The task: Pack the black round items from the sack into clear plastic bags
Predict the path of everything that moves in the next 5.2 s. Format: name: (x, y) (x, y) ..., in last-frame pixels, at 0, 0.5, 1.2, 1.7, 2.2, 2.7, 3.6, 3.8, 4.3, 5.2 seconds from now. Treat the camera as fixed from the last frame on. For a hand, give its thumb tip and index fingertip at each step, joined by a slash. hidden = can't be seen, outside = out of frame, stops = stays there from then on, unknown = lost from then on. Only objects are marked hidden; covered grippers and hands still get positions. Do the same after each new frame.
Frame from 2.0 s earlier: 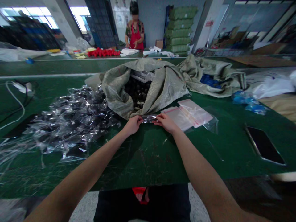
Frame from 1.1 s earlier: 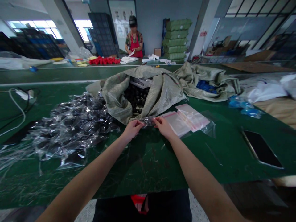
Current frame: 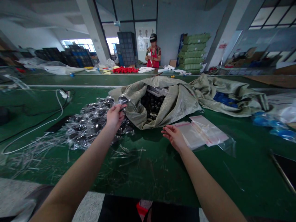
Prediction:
black round item in clear bag: (123, 101) (115, 98) stops
black round item: hidden hidden (157, 113) (158, 137) stops
clear plastic bag: (189, 135) (189, 135) (189, 135) (188, 131) (186, 131) (165, 130) (152, 117) (155, 114) (147, 109) (146, 106)
left hand: (123, 106)/(123, 109) (155, 125)/(151, 125) (159, 118)/(159, 112) (158, 139)/(161, 130) (151, 123)/(153, 121) (159, 122)/(158, 124) (153, 115)/(153, 115) (152, 113)/(154, 115) (149, 111)/(152, 112) (150, 109)/(150, 113)
right hand: (165, 128)/(166, 127) (167, 128)/(167, 130) (185, 131)/(183, 132) (183, 128)/(185, 131) (181, 121)/(179, 125) (170, 126)/(170, 128) (187, 142)/(191, 142) (168, 125)/(169, 125) (152, 110)/(151, 112) (154, 110)/(149, 110)

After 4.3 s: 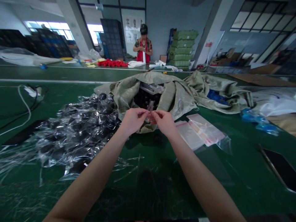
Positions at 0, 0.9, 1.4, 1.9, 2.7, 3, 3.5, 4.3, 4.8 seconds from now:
black round item: (159, 138) (159, 138) (159, 138) hidden hidden hidden (159, 139) (159, 120) (156, 122)
clear plastic bag: (150, 114) (148, 111) (148, 115) (153, 111) (156, 95) (154, 94) (150, 117) (152, 121) (149, 121)
left hand: (148, 113)/(151, 115) (149, 111)/(147, 115) (148, 115)/(147, 115) (147, 115)/(144, 120) (144, 116)/(142, 124) (142, 115)/(140, 123) (144, 117)/(142, 117) (148, 120)/(146, 121) (149, 119)/(147, 121)
right hand: (151, 112)/(149, 114) (153, 112)/(147, 112) (151, 113)/(147, 117) (158, 115)/(158, 122) (162, 116)/(165, 127) (161, 117)/(164, 127) (156, 130)/(158, 131) (160, 125)/(162, 118) (157, 127)/(158, 120)

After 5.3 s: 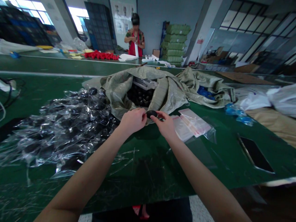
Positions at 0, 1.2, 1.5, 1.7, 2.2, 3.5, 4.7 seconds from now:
clear plastic bag: (145, 115) (138, 110) (137, 110) (136, 109) (136, 109) (147, 116) (147, 111)
left hand: (145, 115)/(143, 117) (150, 116)/(147, 118) (151, 116)/(148, 118) (150, 115)/(148, 117) (151, 117)/(148, 117) (143, 112)/(143, 117) (140, 102)/(140, 105)
right hand: (152, 117)/(154, 113) (154, 113)/(153, 116) (153, 112)/(151, 120) (152, 113)/(149, 118) (154, 111)/(150, 115) (154, 106)/(153, 107) (154, 98)/(155, 102)

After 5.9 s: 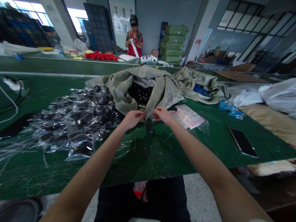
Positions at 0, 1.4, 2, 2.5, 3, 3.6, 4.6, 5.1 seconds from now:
left hand: (143, 116)/(146, 116) (142, 118)/(142, 120) (140, 124)/(139, 125) (157, 116)/(156, 115) (157, 116)/(154, 116) (156, 114)/(155, 115) (131, 110)/(130, 111) (147, 121)/(145, 122)
right hand: (152, 112)/(153, 114) (156, 116)/(157, 117) (155, 116)/(155, 117) (157, 117)/(154, 117) (157, 117)/(154, 116) (157, 117)/(155, 117) (160, 115)/(159, 115) (159, 114)/(158, 115)

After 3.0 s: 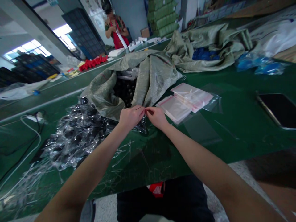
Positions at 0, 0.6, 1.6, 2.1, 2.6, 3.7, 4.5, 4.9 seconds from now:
left hand: (143, 111)/(143, 111) (142, 109)/(143, 110) (113, 113)/(111, 115) (136, 120)/(137, 120) (134, 120)/(135, 121) (132, 119)/(132, 118) (128, 112)/(129, 120) (133, 120)/(132, 122)
right hand: (146, 111)/(142, 111) (146, 112)/(144, 112) (149, 108)/(149, 108) (148, 108)/(148, 108) (147, 116)/(147, 114) (147, 114)/(147, 114) (149, 115)/(145, 115) (149, 113)/(146, 113)

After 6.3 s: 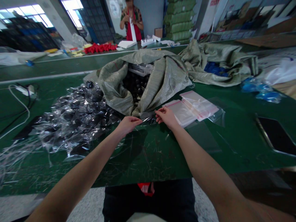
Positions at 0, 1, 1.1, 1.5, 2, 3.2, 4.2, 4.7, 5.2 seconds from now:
black round item: (148, 119) (149, 120) (149, 119) (149, 119) (149, 120) (148, 117) (125, 110) (88, 86) hidden
clear plastic bag: (148, 118) (149, 119) (149, 119) (149, 118) (149, 119) (148, 116) (123, 110) (87, 85) hidden
left hand: (143, 121)/(142, 123) (144, 121)/(142, 123) (144, 121)/(142, 123) (144, 122)/(142, 123) (145, 123)/(143, 125) (146, 121)/(145, 121) (122, 114)/(118, 119) (91, 84)/(91, 88) (137, 92)/(136, 91)
right hand: (155, 109)/(158, 112) (156, 113)/(157, 115) (156, 115)/(158, 116) (157, 117)/(158, 120) (155, 118)/(156, 119) (152, 115)/(154, 115) (149, 116)/(149, 115) (156, 112)/(156, 114) (171, 112)/(175, 111)

